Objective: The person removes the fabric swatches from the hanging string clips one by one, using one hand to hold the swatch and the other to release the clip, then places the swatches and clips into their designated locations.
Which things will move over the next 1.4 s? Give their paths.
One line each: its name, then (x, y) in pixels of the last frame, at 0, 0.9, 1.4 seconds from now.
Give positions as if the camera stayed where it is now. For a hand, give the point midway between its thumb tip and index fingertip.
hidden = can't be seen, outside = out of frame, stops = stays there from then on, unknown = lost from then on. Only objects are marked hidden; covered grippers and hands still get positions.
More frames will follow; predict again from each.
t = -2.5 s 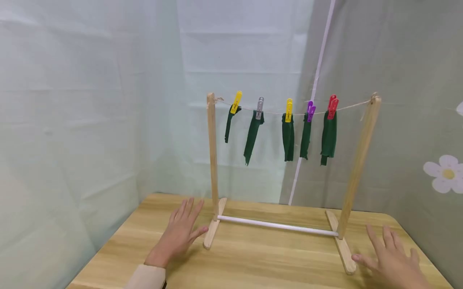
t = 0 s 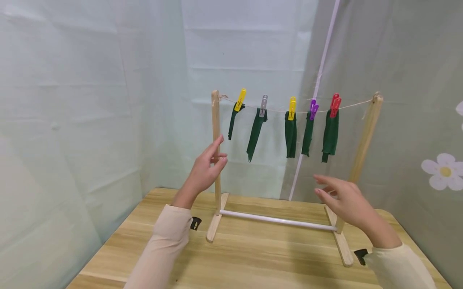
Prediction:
left hand: (217, 146) (226, 125) (230, 126)
right hand: (307, 185) (306, 178) (294, 168)

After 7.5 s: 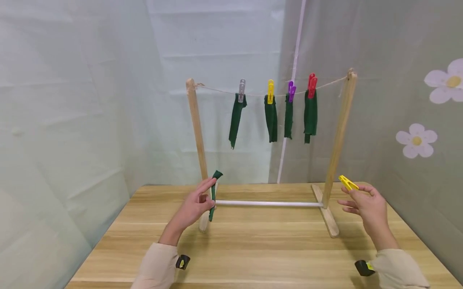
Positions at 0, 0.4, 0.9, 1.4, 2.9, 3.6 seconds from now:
narrow green fabric strip: (213, 195) (215, 221) (219, 234) (218, 234) stops
yellow clothespin: (349, 184) (352, 202) (346, 211) (345, 213) (340, 210) (340, 210)
left hand: (208, 191) (210, 216) (212, 224) (213, 227) (215, 214) (224, 132)
right hand: (345, 189) (350, 208) (349, 217) (346, 219) (335, 194) (274, 128)

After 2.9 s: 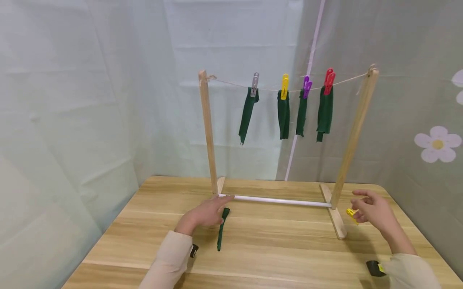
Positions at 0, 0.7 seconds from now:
left hand: (221, 208) (235, 127)
right hand: (345, 196) (287, 125)

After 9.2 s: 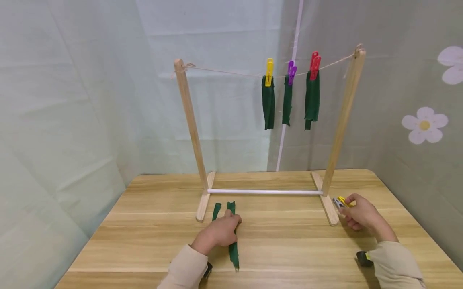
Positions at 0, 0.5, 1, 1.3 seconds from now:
left hand: (231, 230) (231, 227) (241, 184) (248, 138)
right hand: (337, 207) (334, 195) (313, 160) (292, 127)

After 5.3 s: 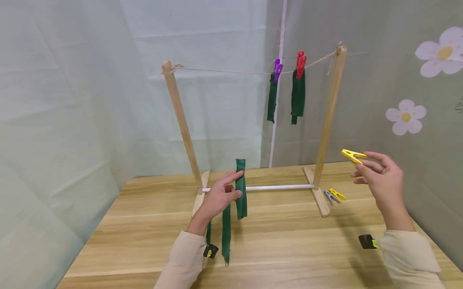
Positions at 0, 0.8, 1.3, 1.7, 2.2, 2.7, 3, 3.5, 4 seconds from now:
wide green fabric strip: (241, 189) (244, 212) (242, 225) (242, 228) (243, 228) stops
yellow clothespin: (354, 157) (353, 187) (350, 194) stops
left hand: (235, 182) (238, 205) (239, 217) (237, 218) (236, 227) stops
right hand: (352, 160) (348, 192) (349, 198) (348, 200) (348, 200) (347, 201) (346, 201) (352, 192) unknown

